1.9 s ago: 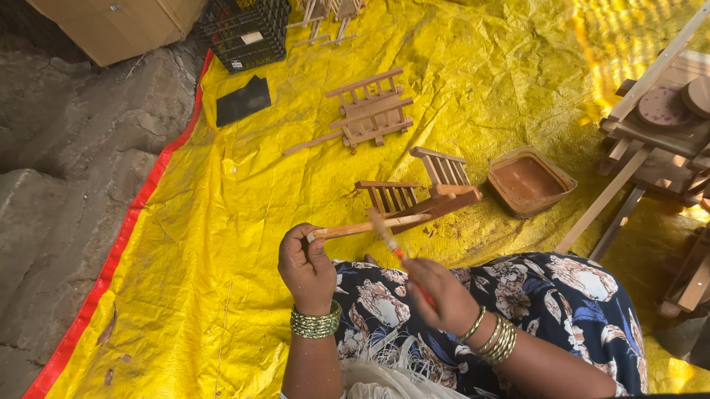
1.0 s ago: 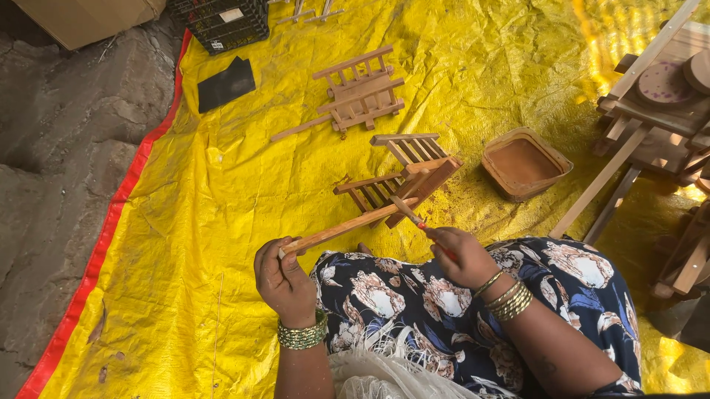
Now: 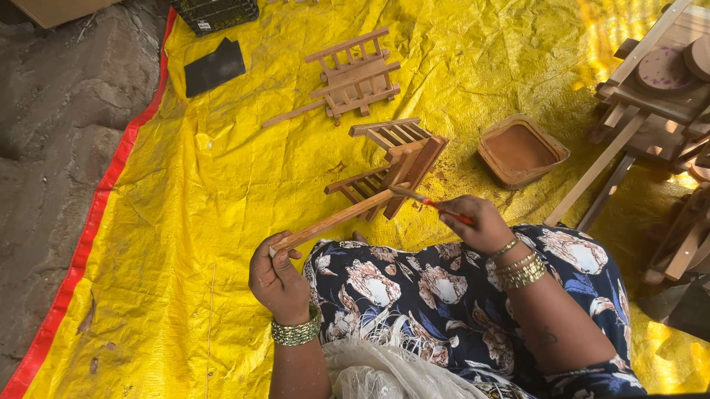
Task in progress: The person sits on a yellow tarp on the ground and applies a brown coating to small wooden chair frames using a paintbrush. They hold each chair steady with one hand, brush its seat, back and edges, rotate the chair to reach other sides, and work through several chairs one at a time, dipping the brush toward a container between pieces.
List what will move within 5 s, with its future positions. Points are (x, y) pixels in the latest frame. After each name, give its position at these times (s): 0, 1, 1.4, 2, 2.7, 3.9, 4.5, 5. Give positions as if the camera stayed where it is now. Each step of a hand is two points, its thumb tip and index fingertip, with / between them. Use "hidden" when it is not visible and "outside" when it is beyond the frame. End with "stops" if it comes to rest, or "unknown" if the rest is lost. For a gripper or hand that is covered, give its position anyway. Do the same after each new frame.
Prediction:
red-handled paintbrush: (430, 204) (418, 216) (425, 212) (425, 207) (427, 203) (511, 106) (343, 248) (369, 269)
left hand: (279, 248)/(280, 235) (278, 246)/(279, 233) (276, 248)/(277, 233) (291, 234)/(289, 219) (285, 228)/(285, 215) (308, 212)/(302, 197) (333, 211)/(329, 192) (350, 198)/(343, 178)
right hand: (439, 221)/(439, 218) (432, 230)/(427, 220) (433, 228)/(431, 220) (439, 224)/(435, 212) (444, 219)/(440, 210) (536, 145)/(530, 120) (379, 284)/(350, 266) (398, 311)/(361, 283)

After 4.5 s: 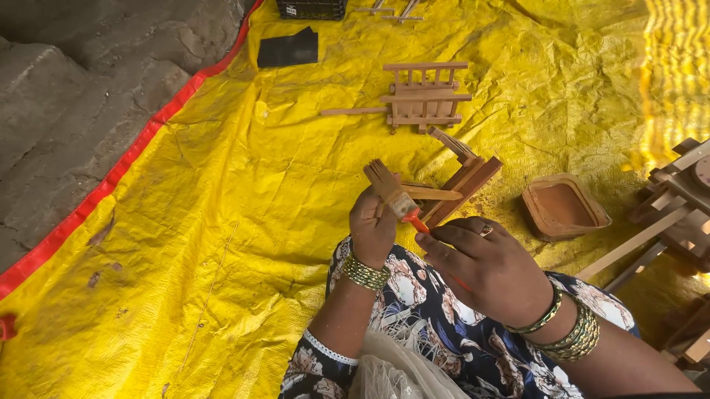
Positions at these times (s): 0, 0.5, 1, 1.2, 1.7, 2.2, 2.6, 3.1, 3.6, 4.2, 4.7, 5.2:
small wooden cart frame with slatted sides and long pole: (447, 188) (449, 187) (459, 180) (470, 172) (513, 176) (520, 182) (518, 187) (519, 191) (518, 193) (518, 193) (519, 193) (466, 167)
red-handled paintbrush: (419, 225) (439, 251) (462, 250) (474, 245) (555, 165) (627, 157) (617, 168) (651, 167) (644, 197) (637, 211) (646, 212) (632, 223)
left hand: (393, 199)/(395, 181) (411, 193)/(411, 173) (445, 192)/(444, 173) (472, 177)/(470, 167) (516, 153)/(520, 142) (533, 168)/(538, 149) (528, 174)/(534, 157) (527, 189)/(535, 168) (525, 191)/(533, 172) (525, 192)/(532, 174) (527, 192)/(533, 174) (452, 121)/(459, 114)
right hand: (442, 269)/(425, 242) (454, 298)/(430, 261) (471, 293)/(463, 266) (482, 290)/(475, 261) (554, 200)/(544, 173) (627, 201)/(631, 167) (623, 215)/(623, 183) (668, 206)/(670, 183) (650, 234)/(659, 212) (629, 241)/(644, 222) (630, 242)/(646, 222) (641, 223)/(640, 221)

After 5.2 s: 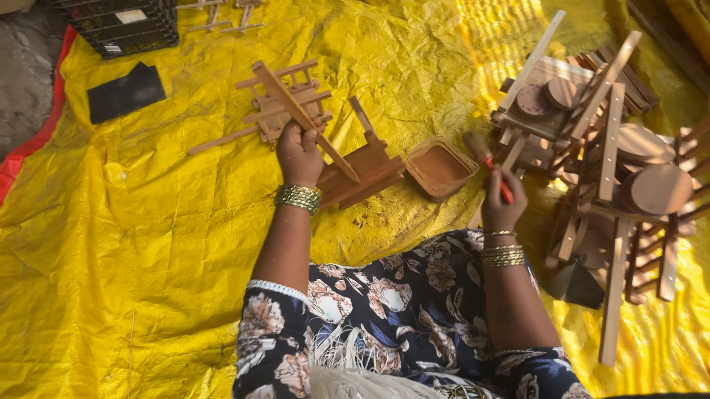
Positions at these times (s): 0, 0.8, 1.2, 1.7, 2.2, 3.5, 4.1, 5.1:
small wooden cart frame with slatted sides and long pole: (344, 166) (327, 186) (325, 183) (323, 182) (322, 181) (330, 184) stops
red-handled paintbrush: (490, 166) (459, 176) (473, 174) (451, 185) (439, 176) (459, 160) (381, 176) (368, 183)
left hand: (313, 128)/(317, 119) (319, 186)/(316, 176) (331, 186)/(330, 178) (334, 188)/(328, 176) (333, 188)/(327, 177) (342, 180)/(333, 159) stops
right hand: (496, 164)/(495, 162) (455, 172)/(460, 172) (471, 172)/(476, 173) (446, 184)/(450, 183) (438, 176)/(440, 174) (491, 177)/(483, 169) (393, 198)/(394, 183) (381, 207)/(380, 194)

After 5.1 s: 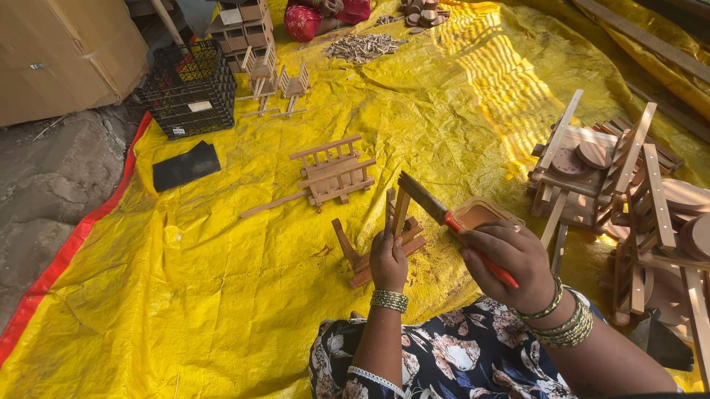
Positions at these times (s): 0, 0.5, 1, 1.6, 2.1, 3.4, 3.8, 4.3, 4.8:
red-handled paintbrush: (455, 225) (482, 212) (459, 227) (457, 228) (464, 219) (414, 283) (431, 264) (466, 224) (455, 228)
left hand: (396, 238)/(390, 219) (396, 239)/(393, 226) (397, 239)/(395, 232) (398, 241)/(396, 234) (397, 242)/(394, 234) (407, 245)/(397, 229) (376, 251)/(389, 228) (395, 243)/(392, 232) (396, 243)/(393, 233)
right hand: (469, 247)/(469, 234) (481, 234)/(481, 220) (467, 253)/(466, 235) (459, 253)/(457, 235) (467, 242)/(468, 225) (426, 304)/(415, 288) (446, 286)/(433, 269) (477, 250)/(467, 235) (474, 259)/(462, 238)

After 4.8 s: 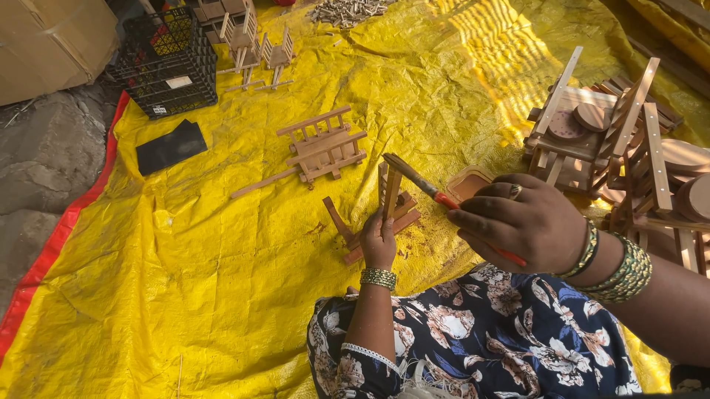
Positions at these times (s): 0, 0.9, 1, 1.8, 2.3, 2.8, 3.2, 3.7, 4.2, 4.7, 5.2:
red-handled paintbrush: (447, 202) (416, 240) (419, 227) (446, 208) (454, 206) (462, 216) (440, 245) (426, 222) (414, 244) (399, 248) (391, 244)
left hand: (390, 217)/(386, 208) (390, 217)/(388, 206) (391, 217)/(389, 206) (390, 218)/(386, 207) (390, 219)/(386, 207) (390, 219)/(387, 208) (390, 217)/(387, 206) (394, 227)/(388, 213) (355, 240)/(345, 228) stops
right hand: (467, 233)/(455, 212) (432, 278)/(422, 252) (428, 261)/(421, 237) (460, 238)/(453, 219) (468, 238)/(466, 219) (469, 245)/(468, 226) (451, 274)/(446, 256) (433, 253)/(423, 232) (424, 266)/(415, 252) (404, 273)/(400, 252) (396, 267)/(390, 249)

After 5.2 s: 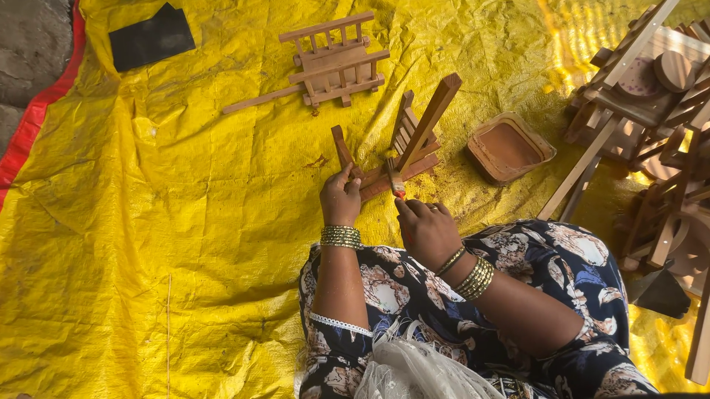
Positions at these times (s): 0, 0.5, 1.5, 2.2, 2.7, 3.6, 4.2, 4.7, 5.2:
small wooden cart frame with slatted sides and long pole: (395, 163) (393, 165) (384, 182) (379, 182) (364, 180) (361, 175) (370, 173) (364, 186) (357, 185)
red-handled paintbrush: (401, 195) (441, 213) (458, 207) (456, 214) (466, 197) (448, 197) (454, 194) stops
left hand: (358, 181)/(351, 165) (360, 182)/(346, 170) (354, 176)/(340, 164) (348, 174)/(336, 162) (331, 170)/(317, 161) (309, 163)/(305, 156) (307, 222)/(321, 188) (347, 193)/(323, 192) (312, 205)/(316, 190)
right hand: (402, 222)/(398, 201) (448, 233)/(443, 218) (459, 217)/(455, 208) (463, 220)/(456, 214) (475, 204)/(468, 196) (463, 202)/(452, 197) (468, 200)/(458, 194) stops

